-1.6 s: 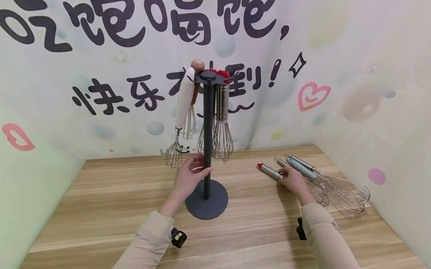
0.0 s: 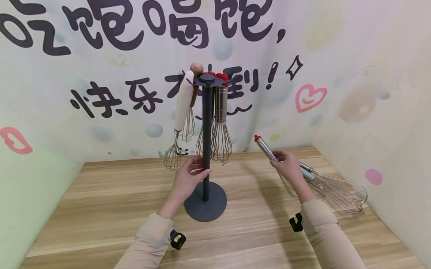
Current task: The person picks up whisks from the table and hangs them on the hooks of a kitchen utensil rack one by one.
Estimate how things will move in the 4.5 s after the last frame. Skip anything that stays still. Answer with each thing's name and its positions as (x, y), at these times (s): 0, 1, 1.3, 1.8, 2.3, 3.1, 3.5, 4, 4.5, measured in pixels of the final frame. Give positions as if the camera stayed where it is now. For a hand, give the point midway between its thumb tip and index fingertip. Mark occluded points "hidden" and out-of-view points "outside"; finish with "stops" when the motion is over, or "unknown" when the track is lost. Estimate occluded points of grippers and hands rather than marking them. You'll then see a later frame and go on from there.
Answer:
red-capped steel whisk: (277, 164) (266, 143) (265, 139) (263, 135) (264, 127) (256, 122) (254, 121) (250, 122) (242, 126)
right hand: (271, 156) (263, 135) (260, 130) (260, 125) (260, 117) (254, 114) (251, 112) (246, 115) (240, 118)

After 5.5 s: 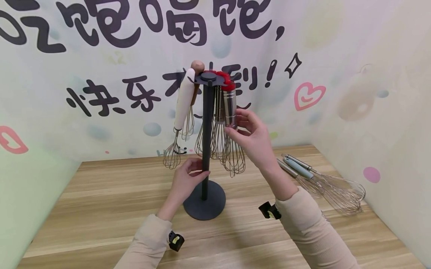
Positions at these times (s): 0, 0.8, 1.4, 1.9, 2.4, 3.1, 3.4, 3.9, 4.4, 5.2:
right hand: (228, 121) (227, 122) (235, 120) (265, 124) (284, 136) (297, 160) (298, 168) (295, 170) (293, 174) (291, 179)

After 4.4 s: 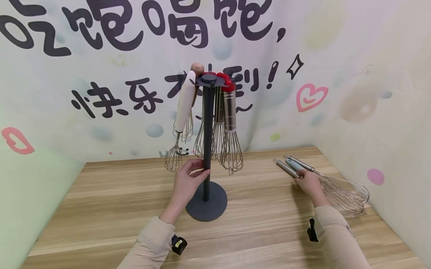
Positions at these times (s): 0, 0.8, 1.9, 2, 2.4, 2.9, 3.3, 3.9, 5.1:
slim steel whisk: (304, 182) (302, 186) (304, 184) (303, 183) (297, 175) (289, 156) (282, 145) (273, 133) (258, 130)
right hand: (295, 176) (293, 180) (293, 176) (292, 174) (288, 166) (284, 150) (278, 140) (270, 131) (256, 132)

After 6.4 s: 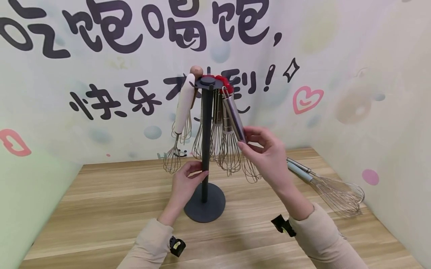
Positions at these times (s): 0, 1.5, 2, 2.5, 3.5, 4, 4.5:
slim steel whisk: (240, 136) (232, 136) (232, 136) (231, 136) (228, 133) stops
left hand: (205, 168) (196, 148) (179, 113) (181, 86) (191, 77) (191, 79) (192, 81)
right hand: (240, 137) (228, 139) (227, 141) (229, 143) (275, 138) (295, 151) (304, 169)

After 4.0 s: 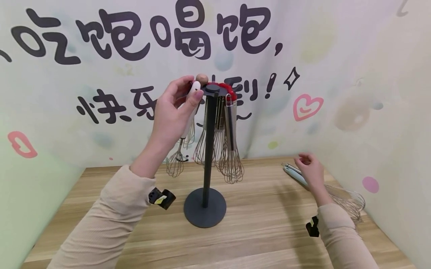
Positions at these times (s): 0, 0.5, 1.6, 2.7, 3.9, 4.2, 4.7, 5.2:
light blue handled whisk: (317, 191) (317, 191) (316, 190) (312, 195) (289, 167) (284, 157) (278, 147) (273, 140)
white handled whisk: (185, 132) (185, 132) (189, 139) stops
left hand: (197, 85) (197, 87) (204, 91) (201, 91) stops
right hand: (296, 157) (305, 175) (304, 183) (300, 187) (283, 155) (277, 146) (270, 136) (264, 133)

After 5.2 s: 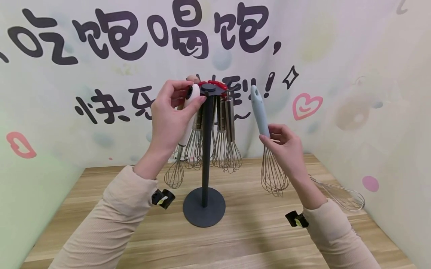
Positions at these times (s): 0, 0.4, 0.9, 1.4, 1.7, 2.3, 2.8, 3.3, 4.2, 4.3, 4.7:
light blue handled whisk: (266, 140) (261, 138) (256, 136) (249, 138) (247, 139) (242, 142) (233, 141) stops
right hand: (262, 132) (258, 130) (253, 131) (247, 134) (245, 135) (239, 138) (231, 138) (229, 138) (257, 132) (262, 133) (273, 138)

